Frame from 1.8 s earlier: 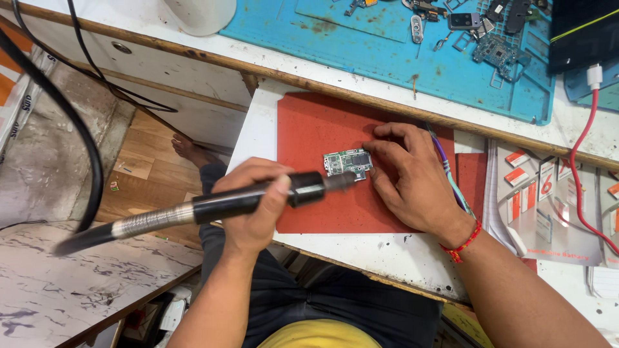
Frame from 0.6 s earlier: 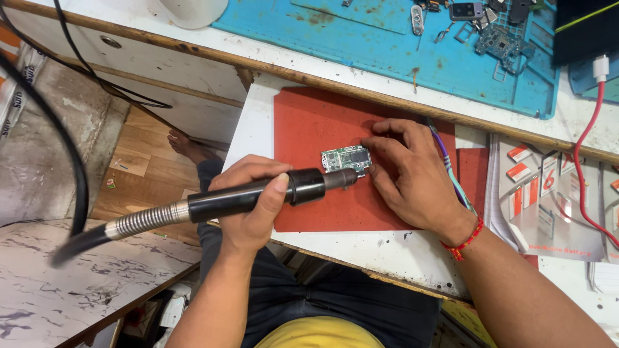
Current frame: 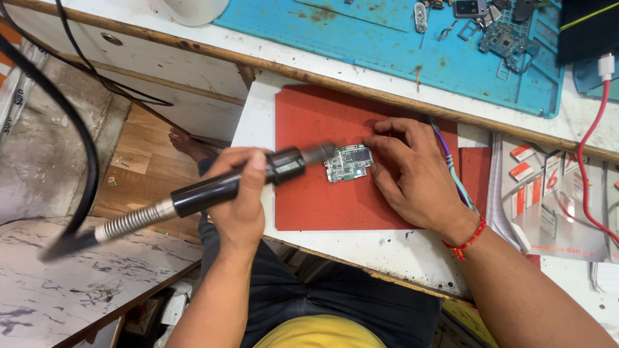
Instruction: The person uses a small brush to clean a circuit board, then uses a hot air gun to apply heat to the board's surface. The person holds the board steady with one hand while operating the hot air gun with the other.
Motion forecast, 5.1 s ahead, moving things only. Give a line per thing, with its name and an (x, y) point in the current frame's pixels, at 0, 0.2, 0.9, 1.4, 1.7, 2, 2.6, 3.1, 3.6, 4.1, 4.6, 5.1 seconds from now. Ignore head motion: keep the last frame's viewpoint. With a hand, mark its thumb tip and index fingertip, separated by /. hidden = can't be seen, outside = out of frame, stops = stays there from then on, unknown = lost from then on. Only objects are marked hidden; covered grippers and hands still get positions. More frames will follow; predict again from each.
black hot air gun: (212, 190) (219, 197) (232, 199) (229, 199) (225, 198) (211, 195) (217, 191) (221, 190) (216, 192) (215, 194) stops

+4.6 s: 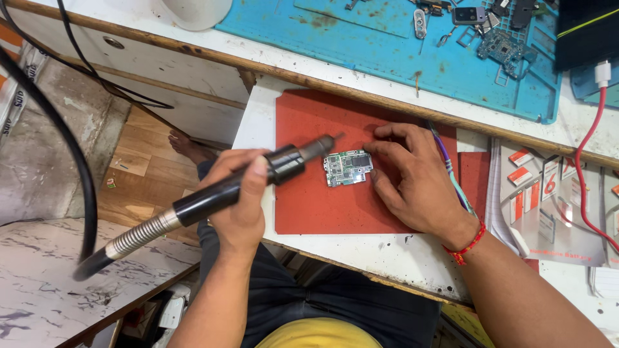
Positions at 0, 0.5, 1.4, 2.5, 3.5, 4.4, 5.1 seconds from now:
black hot air gun: (213, 197) (212, 197) (270, 260) (200, 170) (224, 182) stops
left hand: (271, 173)/(274, 165) (269, 170)/(269, 164) (360, 253)/(356, 211) (277, 151)/(297, 152) (293, 155)/(296, 148) (297, 158)/(299, 153) (299, 155)/(301, 149)
right hand: (378, 176)/(371, 147) (379, 173)/(373, 145) (345, 238)/(342, 196) (369, 181)/(361, 144) (375, 176)/(369, 140) (372, 175)/(363, 146) (374, 173)/(365, 145)

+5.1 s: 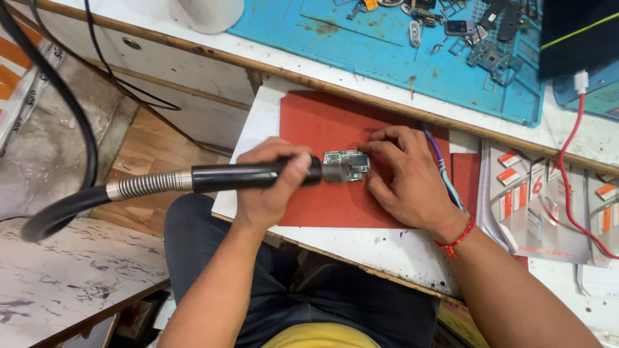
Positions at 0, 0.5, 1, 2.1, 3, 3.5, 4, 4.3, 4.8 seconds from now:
black hot air gun: (232, 177) (228, 174) (227, 174) (233, 182) (230, 197) (238, 191) (228, 191) (220, 187) (223, 194)
left hand: (302, 153)/(304, 149) (297, 153)/(300, 148) (304, 157)/(304, 152) (302, 157)/(301, 151) (302, 174)/(302, 161) (304, 167)/(302, 157) (299, 166)/(297, 156) (299, 165)/(296, 155) (306, 174)/(303, 161)

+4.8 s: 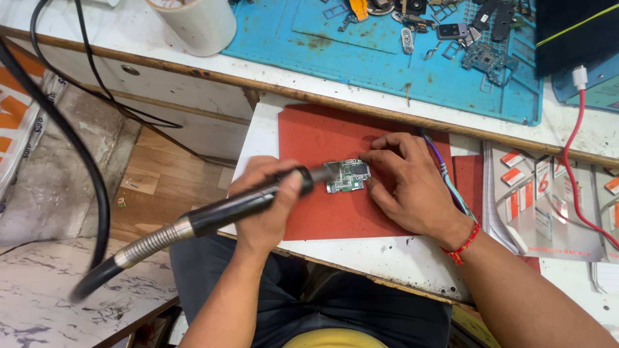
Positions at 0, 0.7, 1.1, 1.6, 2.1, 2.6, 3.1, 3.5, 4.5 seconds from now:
left hand: (307, 187)/(304, 173) (301, 180)/(297, 168) (301, 183)/(298, 172) (302, 182)/(298, 169) (299, 177)/(293, 166) (297, 177)/(292, 166) (294, 179)/(294, 169) (303, 183)/(301, 172) (306, 187)/(304, 173)

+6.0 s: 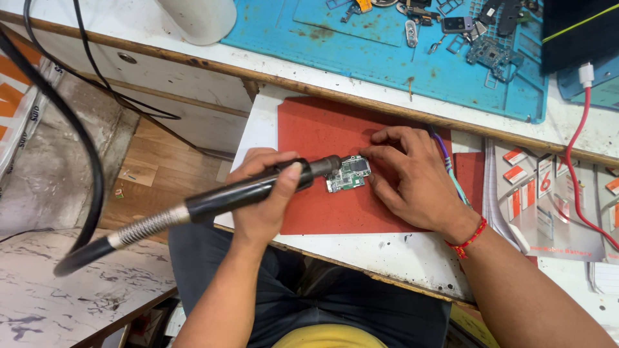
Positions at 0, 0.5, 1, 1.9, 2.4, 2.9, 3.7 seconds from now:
black hot air gun: (224, 198) (219, 201) (230, 200) (221, 215) (237, 213) (231, 228) (216, 226)
left hand: (304, 178)/(302, 165) (299, 176)/(297, 166) (307, 173)/(304, 165) (297, 192)/(294, 177) (305, 193)/(301, 179) (302, 197)/(295, 181) (290, 192)/(283, 179)
right hand: (373, 179)/(366, 151) (377, 180)/(365, 154) (380, 173)/(373, 147) (373, 192)/(363, 156) (374, 189)/(365, 154) (375, 192)/(361, 157) (377, 196)/(362, 161)

